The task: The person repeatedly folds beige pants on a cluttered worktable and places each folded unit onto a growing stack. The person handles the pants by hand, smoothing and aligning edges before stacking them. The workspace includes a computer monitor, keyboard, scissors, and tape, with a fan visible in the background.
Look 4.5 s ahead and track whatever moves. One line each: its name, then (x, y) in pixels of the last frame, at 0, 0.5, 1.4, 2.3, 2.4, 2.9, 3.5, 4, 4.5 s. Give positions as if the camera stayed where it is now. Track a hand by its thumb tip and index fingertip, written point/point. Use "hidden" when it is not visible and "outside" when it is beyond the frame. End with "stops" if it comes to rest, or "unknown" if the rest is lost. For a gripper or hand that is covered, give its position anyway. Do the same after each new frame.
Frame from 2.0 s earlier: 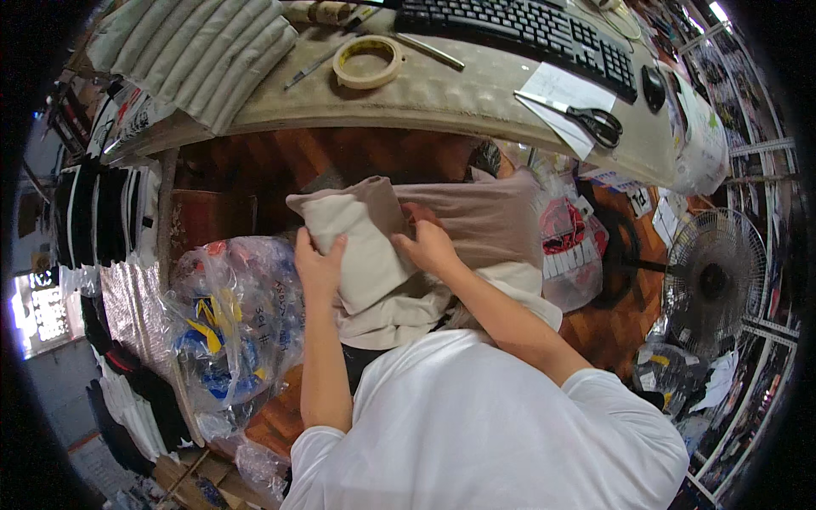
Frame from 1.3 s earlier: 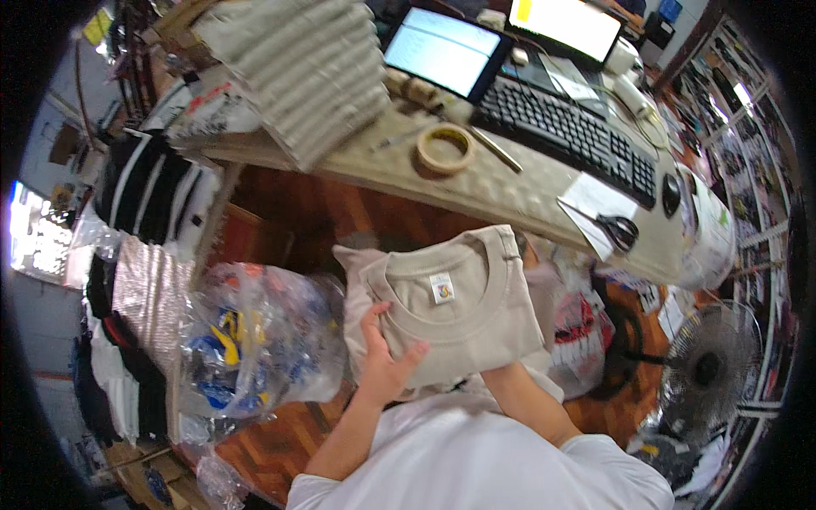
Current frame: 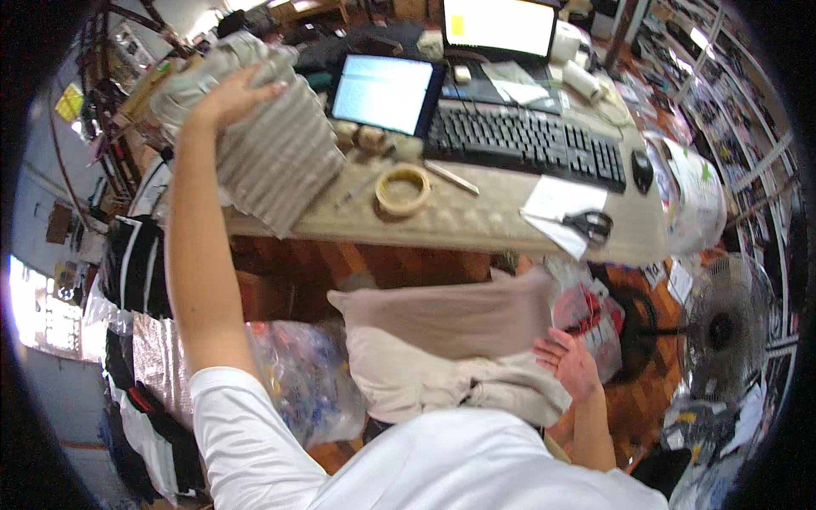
beige T-shirt: (446, 347) (453, 355) (468, 366) (474, 373) (476, 369) (457, 348) (469, 312) (452, 373) (454, 348)
right hand: (579, 336)/(548, 331) (512, 414)/(512, 406) (541, 438)/(540, 425) (611, 412)/(606, 403) (618, 381)/(612, 370) (559, 354)/(552, 355) (642, 302)/(648, 290) (597, 360)/(601, 355) (522, 303)/(521, 285)

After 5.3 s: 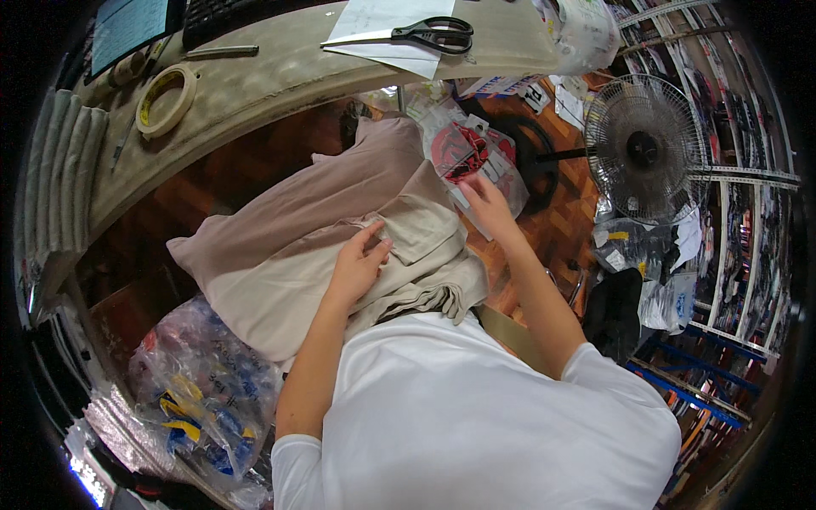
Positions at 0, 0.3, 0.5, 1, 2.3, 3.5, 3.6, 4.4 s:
beige T-shirt: (344, 242) (332, 232) (342, 226) (327, 233) (333, 231) (324, 244) (323, 243) (330, 251)
left hand: (389, 244)/(382, 226) (379, 243)/(363, 222) (333, 244)/(320, 223) (194, 251)/(204, 252) (226, 229)/(228, 229) (191, 322)/(189, 314) (184, 325)/(182, 318) (233, 323)/(235, 318)
right hand: (460, 191)/(463, 186) (431, 171)/(438, 159) (427, 169)/(432, 159) (389, 118)/(395, 105) (427, 159)/(434, 163) (455, 144)/(460, 137) (456, 139)/(461, 132) (442, 177)/(445, 155)

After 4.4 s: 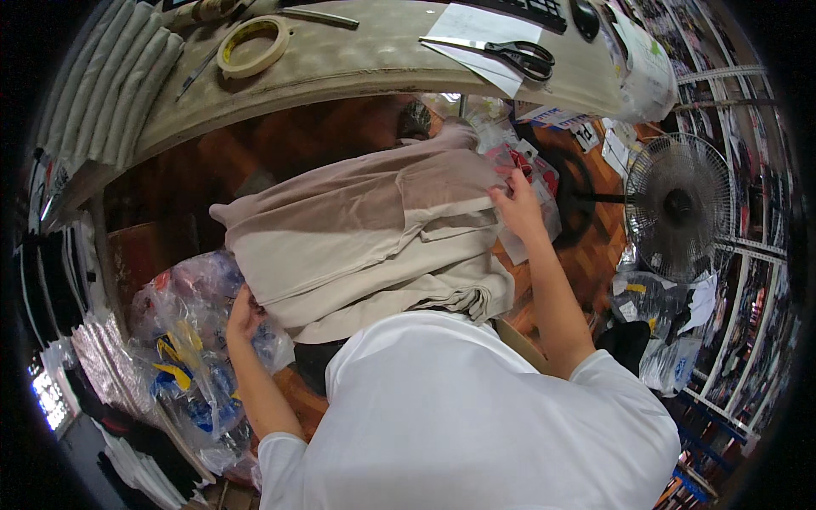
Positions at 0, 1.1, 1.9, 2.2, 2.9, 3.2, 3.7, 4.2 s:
beige T-shirt: (370, 236) (359, 233) (339, 250) (288, 259) (221, 321) (212, 329) (302, 252) (312, 251)
left hand: (252, 284)/(256, 280) (236, 264)/(227, 243) (170, 315)/(166, 306) (123, 346)/(128, 335) (119, 433)/(121, 419) (110, 446)/(102, 422) (219, 278)/(201, 255) (233, 277)/(229, 273)
right hand: (493, 190)/(499, 171) (436, 239)/(424, 232) (491, 150)/(492, 142) (436, 149)/(434, 140) (292, 286)/(264, 263) (279, 312)/(251, 278) (350, 213)/(349, 188) (364, 185)/(366, 170)

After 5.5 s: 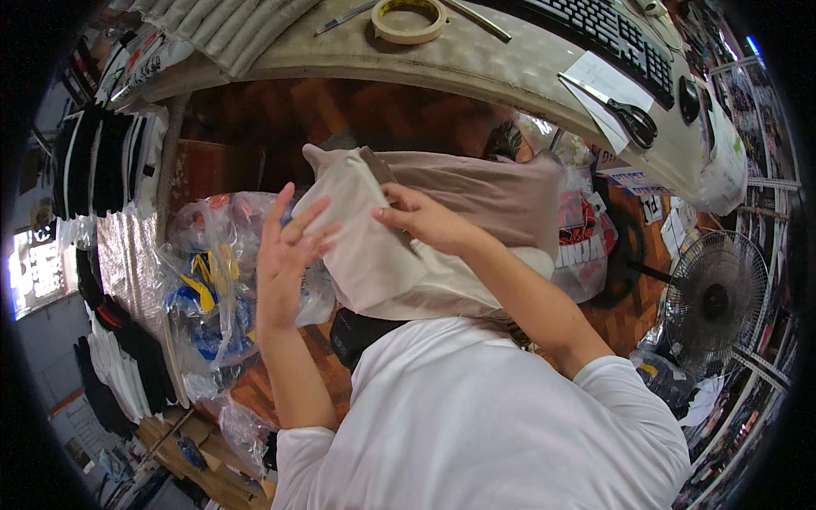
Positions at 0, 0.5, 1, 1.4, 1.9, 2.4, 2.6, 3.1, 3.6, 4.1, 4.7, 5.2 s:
beige T-shirt: (363, 233) (366, 220) (434, 205) (398, 104) hidden hidden hidden hidden hidden hidden hidden hidden
beige T-shirt: (465, 217) (465, 217) (465, 217) (465, 217) (465, 217) (465, 217) (465, 217) (465, 217) (465, 217) (459, 228) (452, 241) (461, 240)
left hand: (307, 229)/(291, 188) (345, 212)/(324, 202) (459, 275)/(451, 219) (306, 148)/(290, 103) unknown
right hand: (374, 212)/(366, 212) (407, 187)/(414, 170) (494, 183)/(461, 169) (575, 116)/(525, 76) (660, 220)/(625, 176) (654, 199)/(614, 162) (645, 227)/(610, 195) (633, 225)/(597, 197) (514, 310)/(514, 299) (537, 322)/(543, 312) (543, 323)/(546, 318) (513, 313)/(519, 321)

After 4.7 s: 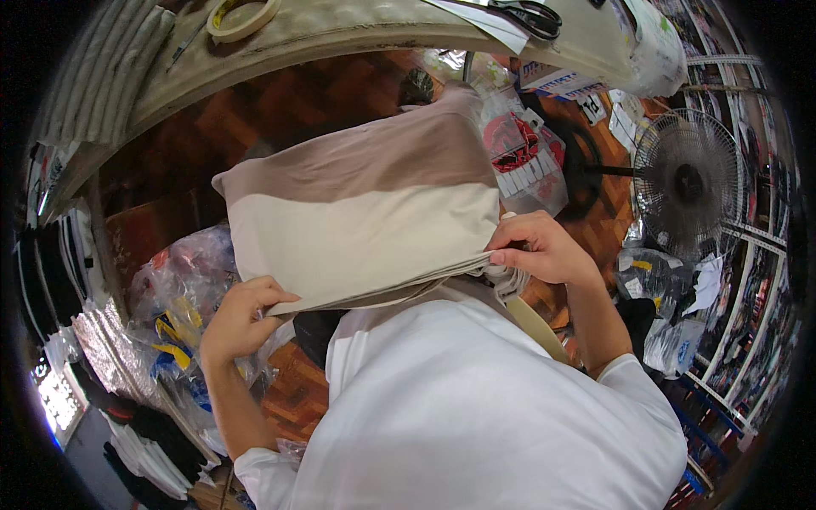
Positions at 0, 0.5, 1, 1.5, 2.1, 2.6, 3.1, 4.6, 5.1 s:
beige T-shirt: (363, 210) (374, 204) (376, 218) (374, 192) (366, 200) (376, 190) (378, 151) (360, 189) (380, 193)
left hand: (280, 315)/(293, 304) (368, 277)/(373, 256) (195, 294)/(198, 280) (198, 203)/(213, 194) (193, 211)/(197, 207) (187, 207)/(191, 206) (127, 193)/(132, 186) (405, 210)/(406, 199) (437, 194)/(436, 180)
right hand: (495, 262)/(497, 255) (457, 262)/(469, 267) (527, 285)/(520, 274) (514, 152)/(515, 149) (484, 202)/(487, 185) (510, 205)/(517, 200) (579, 132)/(585, 126) (421, 119)/(411, 112) (506, 195)/(511, 189)

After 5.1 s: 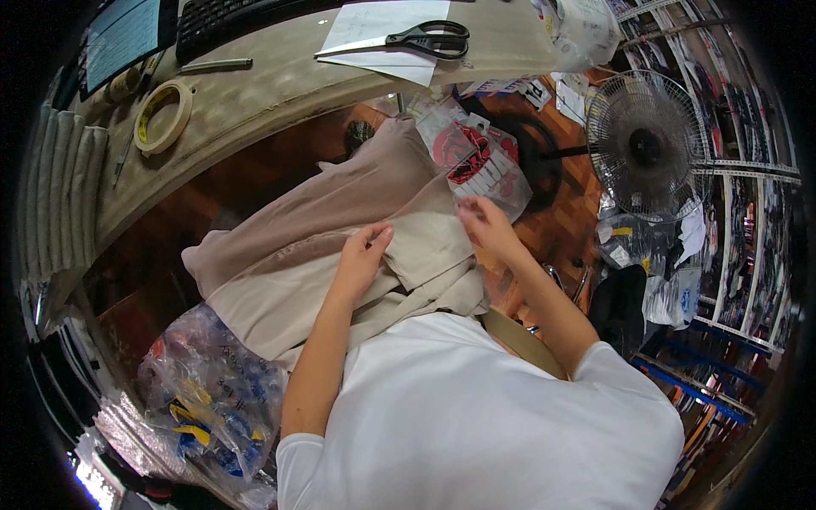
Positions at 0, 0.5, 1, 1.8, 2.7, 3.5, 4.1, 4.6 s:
beige T-shirt: (338, 249) (328, 236) (321, 237) (338, 267) (331, 263) (310, 270) (218, 362) (293, 291)
left hand: (390, 238)/(387, 223) (208, 230)/(209, 219) (196, 253)/(198, 251) (213, 377)/(227, 368) (161, 305)/(159, 310) (187, 352)/(185, 341) (141, 489)/(124, 477) (219, 330)/(204, 324)
right hand: (457, 219)/(462, 211) (412, 142)/(420, 133) (386, 95)/(385, 81) (472, 199)/(469, 201) (462, 144)/(467, 142) (427, 193)/(441, 164) (316, 292)/(301, 261) (352, 238)/(349, 210)

